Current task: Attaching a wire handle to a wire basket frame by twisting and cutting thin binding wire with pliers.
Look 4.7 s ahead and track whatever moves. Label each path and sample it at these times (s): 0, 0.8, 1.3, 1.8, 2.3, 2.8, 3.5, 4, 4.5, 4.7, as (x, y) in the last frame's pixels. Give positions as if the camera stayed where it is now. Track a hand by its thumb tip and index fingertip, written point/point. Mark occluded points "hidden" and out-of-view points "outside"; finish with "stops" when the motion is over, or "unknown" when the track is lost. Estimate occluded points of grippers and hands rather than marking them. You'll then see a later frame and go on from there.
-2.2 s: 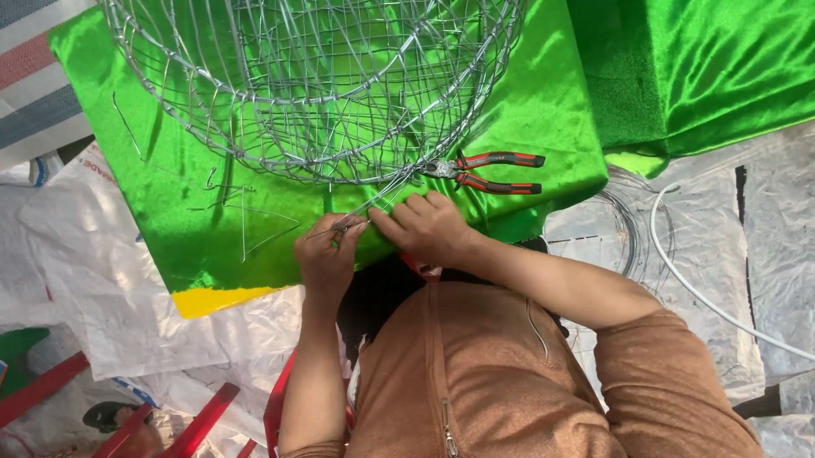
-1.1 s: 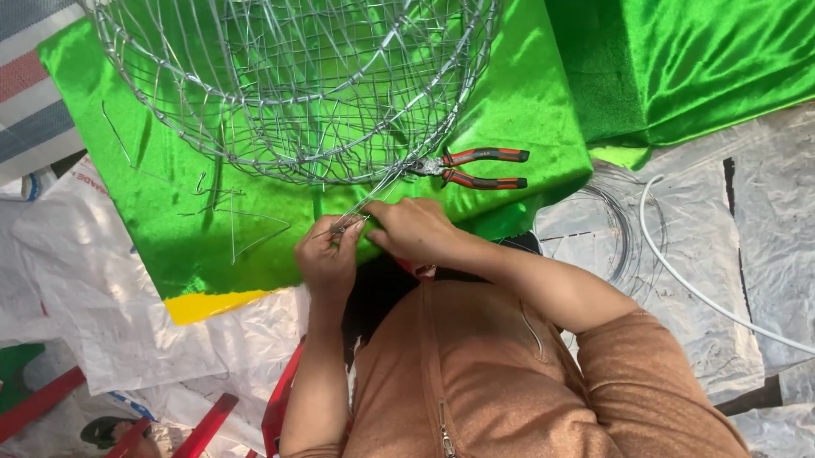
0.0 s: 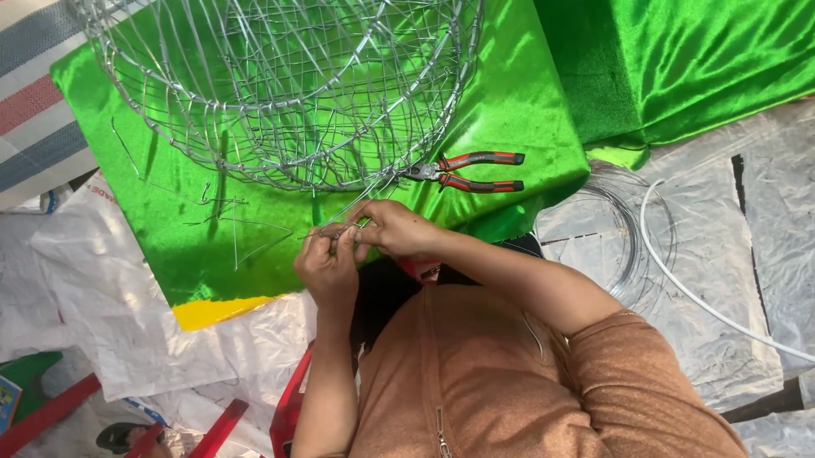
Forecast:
red and black pliers: (455, 172) (455, 172) (453, 174) (466, 253) (397, 267) (389, 263) (384, 265) stops
left hand: (352, 224)/(345, 234) (350, 215)/(348, 224) (350, 220)/(346, 221) (353, 221)/(340, 221) (357, 219)/(353, 206) (354, 218)/(357, 214) (349, 222)/(359, 225) stops
right hand: (354, 235)/(341, 226) (355, 231)/(352, 217) (468, 196)/(481, 177) (477, 285)/(484, 274) (423, 308)/(389, 282) (421, 305)/(380, 279) (421, 300)/(377, 270) (418, 299)/(378, 271) (401, 303)/(379, 283) (402, 304)/(380, 284)

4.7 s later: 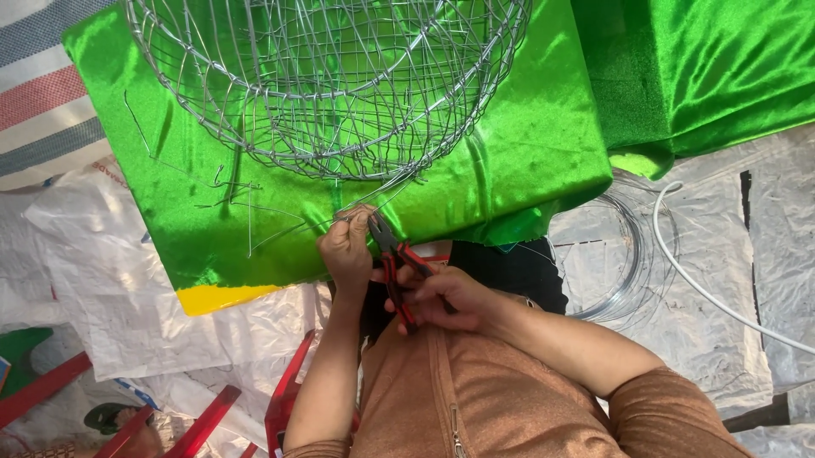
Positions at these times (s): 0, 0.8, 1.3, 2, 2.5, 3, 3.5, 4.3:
red and black pliers: (397, 260) (397, 261) (397, 258) (411, 254) (414, 242) (412, 235) (414, 232) (408, 233)
thin binding wire: (345, 219) (344, 220) (343, 216) (343, 228) (338, 227) (341, 227) (345, 246) (344, 226)
left hand: (363, 214)/(371, 222) (361, 220)/(368, 225) (364, 210)/(372, 213) (369, 223)/(371, 219) (369, 224)/(369, 219) (353, 230)/(348, 221) (355, 233)/(351, 233) (347, 225)/(346, 227)
right hand: (416, 300)/(395, 278) (414, 301)/(393, 280) (416, 303)/(407, 287) (426, 295)/(401, 277) (437, 281)/(415, 275) (440, 270)/(420, 269) (449, 267)/(418, 259) (419, 266)/(418, 259)

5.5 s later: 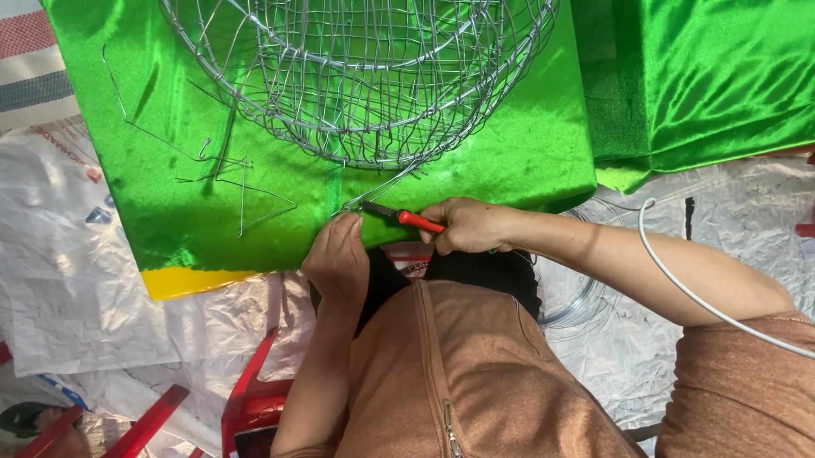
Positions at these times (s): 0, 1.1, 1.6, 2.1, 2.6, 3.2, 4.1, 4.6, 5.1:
red and black pliers: (409, 219) (426, 222) (468, 170) (478, 175) stops
wire handle: (378, 188) (375, 185) (371, 182) (369, 179) (366, 176) (350, 194) (358, 216) (364, 217) (356, 211)
left hand: (361, 218)/(356, 216) (351, 211)/(347, 213) (340, 202)/(341, 208) (339, 200)/(342, 203) (343, 195)/(342, 202) (347, 200)/(351, 207) (343, 214)/(349, 211) (351, 216)/(349, 215) (346, 209)/(341, 209)
right hand: (440, 247)/(424, 245) (447, 257)/(433, 245) (483, 200)/(496, 178) (348, 211)/(349, 181) (339, 202)/(339, 197) (352, 198)/(358, 192) (338, 192)/(356, 198) (341, 194)/(360, 193) (336, 195)/(346, 199)

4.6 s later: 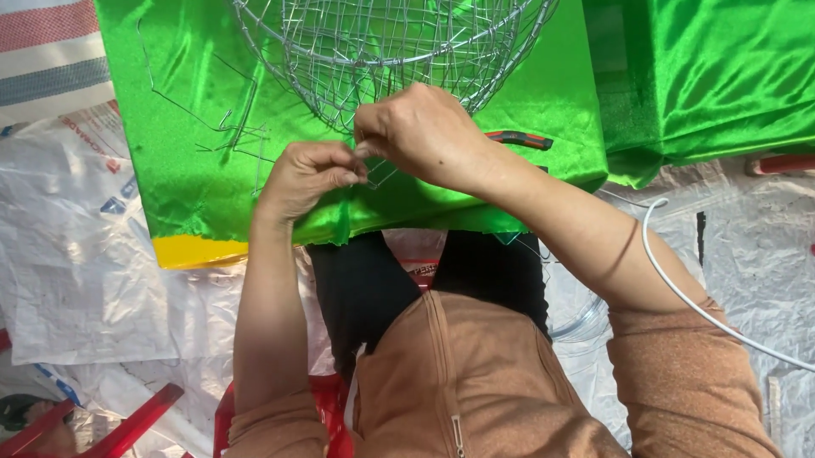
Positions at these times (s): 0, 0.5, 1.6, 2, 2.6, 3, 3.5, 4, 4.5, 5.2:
wire handle: (379, 174) (372, 168) (371, 176) (369, 170) (367, 160) (370, 165) (373, 167) (381, 165) (388, 163) (392, 146)
thin binding wire: (363, 170) (357, 161) hidden hidden (358, 152) (358, 153) (359, 153) (363, 168) (385, 184) (365, 174)
left hand: (365, 176)/(364, 176) (361, 170)/(356, 172) (368, 167)/(350, 165) (364, 166)/(347, 155) (363, 150)/(348, 143) (363, 160)/(351, 157) (363, 162)/(354, 163) (369, 170)/(356, 161) (369, 180)/(363, 177) (367, 180)/(357, 169)
right hand: (359, 145)/(377, 144) (353, 144)/(363, 149) (364, 142)/(377, 142) (351, 138)/(375, 138) (344, 128)/(378, 134) (352, 130)/(373, 137) (345, 134)/(382, 138) (357, 147)/(374, 149) (403, 175)/(403, 169) (369, 168)/(374, 169)

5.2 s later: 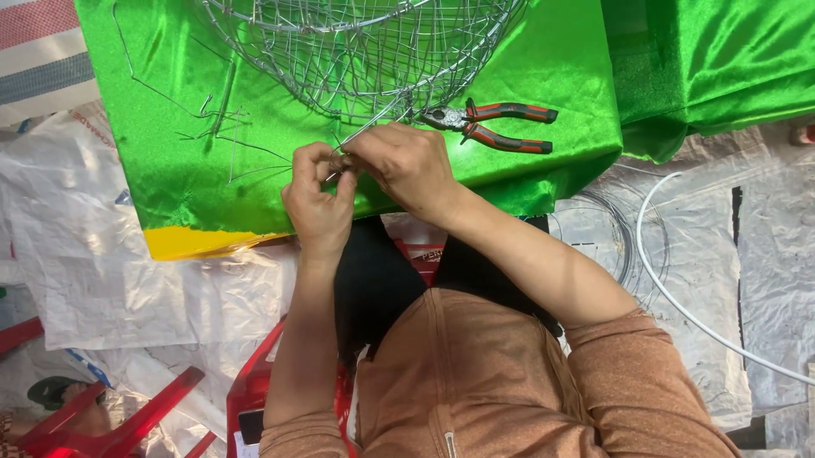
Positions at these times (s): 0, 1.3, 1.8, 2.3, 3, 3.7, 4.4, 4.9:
wire handle: (372, 127) (368, 119) (376, 128) (378, 135) (357, 144) (358, 162) (371, 145) (374, 143)
thin binding wire: (344, 159) (336, 118) (351, 132) (365, 146) (351, 139) (343, 153) (350, 160) (357, 162)
left hand: (349, 165)/(336, 153) (335, 106)/(325, 98) (345, 114)/(336, 106) (363, 140)/(350, 137) (362, 146)/(349, 133) (356, 152)/(340, 152) (336, 134)/(342, 149) (345, 138)/(344, 149)
right hand: (345, 152)/(351, 154) (403, 181)/(402, 177) (403, 183)/(399, 180) (368, 144)/(363, 125) (346, 128)/(351, 127) (341, 127)/(353, 132) (382, 168)/(381, 158) (367, 168)/(365, 145)

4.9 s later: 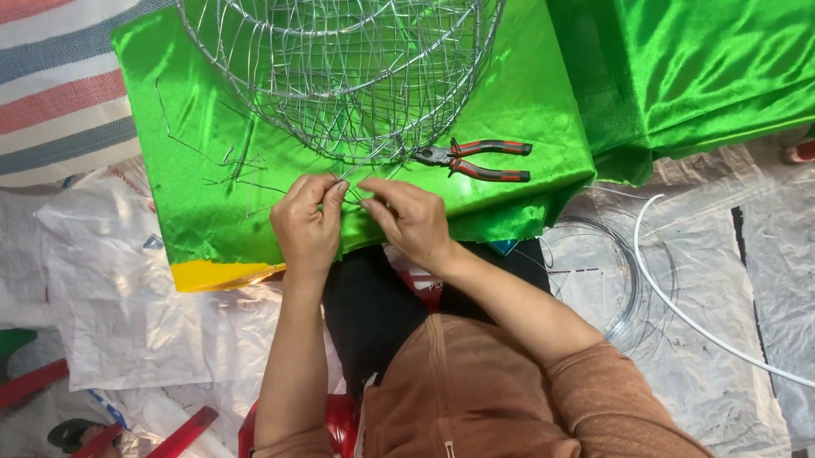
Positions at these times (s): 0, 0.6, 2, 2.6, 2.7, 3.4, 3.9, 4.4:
thin binding wire: (353, 196) (342, 199) (382, 209) (354, 201) (352, 198) (339, 210) (342, 195) (337, 193)
left hand: (342, 176)/(342, 185) (345, 200)/(317, 172) (384, 222)/(385, 219) (358, 199)/(335, 198) (352, 198)/(325, 195) (345, 204)/(323, 181) (350, 202)/(334, 184) (342, 193)/(321, 168)
right hand: (362, 200)/(359, 181) (352, 184)/(345, 183) (380, 199)/(377, 181) (361, 181)/(352, 156) (359, 181)/(351, 154) (340, 192)/(345, 197) (353, 188)/(353, 184) (351, 212)/(349, 197)

